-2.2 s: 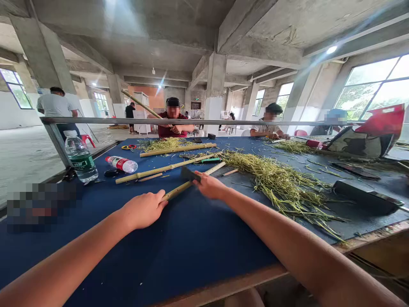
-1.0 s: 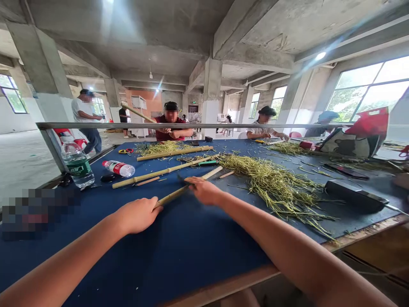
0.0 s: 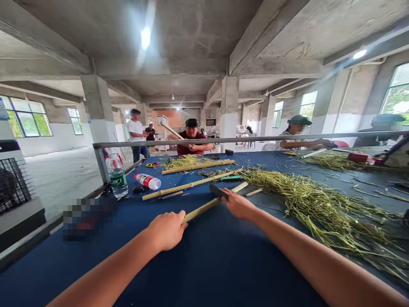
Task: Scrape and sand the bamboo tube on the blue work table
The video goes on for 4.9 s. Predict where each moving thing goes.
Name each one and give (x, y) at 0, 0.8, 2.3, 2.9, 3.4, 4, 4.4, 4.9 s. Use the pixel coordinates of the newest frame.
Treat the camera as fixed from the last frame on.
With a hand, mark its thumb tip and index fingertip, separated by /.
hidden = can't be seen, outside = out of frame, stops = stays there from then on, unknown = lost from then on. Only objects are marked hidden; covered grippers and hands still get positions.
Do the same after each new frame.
bamboo tube: (204, 208) (205, 206) (217, 200) (216, 201) (204, 207) (206, 203) (201, 206) (202, 207)
sandpaper sheet: (218, 191) (224, 188) (197, 203) (195, 207) (212, 193) (218, 190) (206, 192) (203, 197)
right hand: (223, 198)/(217, 190) (227, 196)/(222, 189) (204, 214)/(194, 204) (202, 218)/(191, 208) (217, 202)/(211, 194) (221, 199)/(214, 190) (211, 204)/(205, 197) (215, 207)/(201, 196)

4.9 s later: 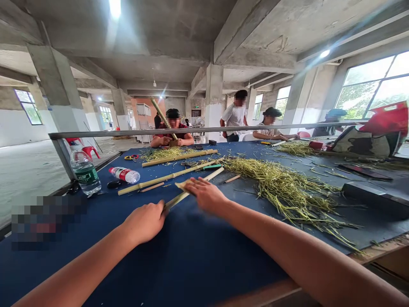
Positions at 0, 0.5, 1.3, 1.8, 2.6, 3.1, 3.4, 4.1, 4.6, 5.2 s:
bamboo tube: (182, 196) (175, 201) (184, 193) stops
sandpaper sheet: (183, 186) (189, 185) (199, 178) (200, 178) (198, 180) (193, 181) stops
right hand: (195, 195)/(182, 185) (193, 196)/(183, 187) (203, 186)/(195, 179) (201, 186)/(193, 179) stops

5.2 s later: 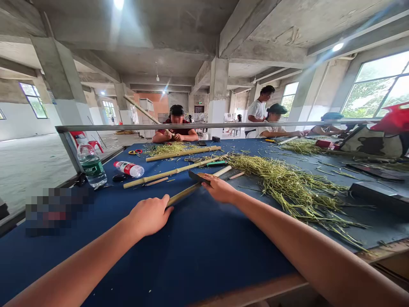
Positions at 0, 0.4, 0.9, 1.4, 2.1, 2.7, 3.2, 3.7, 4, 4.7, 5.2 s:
sandpaper sheet: (199, 177) (199, 178) (198, 179) (199, 178) (194, 182) (199, 179) (197, 180) (214, 173) (198, 176) (214, 171) (194, 180)
right hand: (203, 183)/(195, 176) (201, 185)/(194, 178) (201, 186)/(194, 180) (202, 185)/(195, 178) (199, 188)/(192, 181) (203, 185)/(196, 178) (201, 186)/(194, 179) (212, 178)/(207, 173) (204, 182)/(200, 176) (216, 176)/(213, 174) (201, 185)/(194, 178)

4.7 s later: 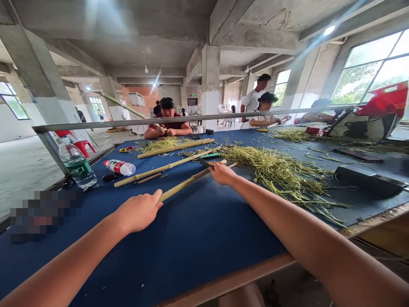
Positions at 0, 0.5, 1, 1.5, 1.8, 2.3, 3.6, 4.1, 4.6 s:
bamboo tube: (184, 183) (180, 186) (176, 188) (181, 185) (175, 188) (201, 175) (188, 184) (178, 189) (199, 177)
sandpaper sheet: (207, 164) (187, 174) (185, 177) (194, 173) (185, 177) (180, 180) (199, 171) (188, 177) (180, 181)
left hand: (160, 202)/(157, 205) (160, 201)/(157, 203) (160, 200)/(159, 203) (164, 199)/(161, 200) (162, 200)/(153, 206) (162, 201)/(156, 201) (161, 203)/(159, 201) (163, 201)/(160, 199) (164, 201)/(162, 197)
right hand: (210, 169)/(206, 167) (194, 178)/(188, 172) (188, 186)/(180, 179) (196, 179)/(189, 173) (190, 185)/(181, 178) (187, 190)/(175, 182) (201, 175)/(197, 173) (189, 187)/(180, 179) (184, 190)/(175, 182)

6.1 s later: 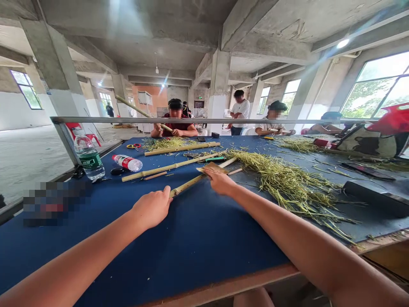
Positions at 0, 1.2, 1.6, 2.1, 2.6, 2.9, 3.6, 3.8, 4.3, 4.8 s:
bamboo tube: (195, 180) (197, 178) (181, 186) (202, 174) (198, 178) (196, 177) (188, 181) (202, 173) (197, 177) (198, 177)
sandpaper sheet: (210, 169) (216, 167) (192, 174) (180, 182) (183, 186) (217, 165) (198, 169) (183, 179) (209, 166) (220, 162)
left hand: (170, 198)/(167, 199) (171, 196)/(167, 199) (169, 198)/(166, 198) (170, 198)/(166, 201) (168, 199)/(168, 195) (171, 196)/(166, 202) (154, 210)/(155, 204) (160, 206)/(165, 196) (171, 197)/(166, 198) (172, 199)/(166, 203)
right hand: (209, 180)/(200, 170) (211, 176)/(205, 168) (196, 187)/(186, 177) (189, 197)/(174, 186) (185, 199)/(171, 189) (215, 173)/(208, 166) (205, 176)/(199, 169) (192, 195)/(177, 184) (213, 178)/(202, 167) (218, 175)/(209, 165)

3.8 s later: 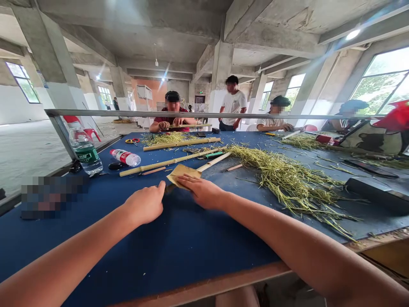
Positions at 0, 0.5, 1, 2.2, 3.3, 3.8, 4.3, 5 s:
bamboo tube: (201, 169) (196, 172) (197, 173) (190, 175) (203, 171) (201, 172) (206, 169) (197, 174)
sandpaper sheet: (182, 175) (208, 162) (220, 158) (201, 165) (181, 176) (179, 177) (186, 175) (175, 180)
left hand: (158, 202)/(163, 192) (169, 192)/(164, 194) (170, 195)/(165, 198) (169, 191)/(157, 201) (170, 194)/(164, 198) (170, 195)/(164, 198) (171, 195)/(162, 201) (169, 195)/(164, 203)
right hand: (191, 191)/(176, 180) (212, 174)/(202, 163) (218, 171)/(209, 161) (209, 176)/(196, 165) (193, 190)/(177, 179) (192, 192)/(174, 181) (193, 191)/(176, 179) (187, 197)/(167, 186)

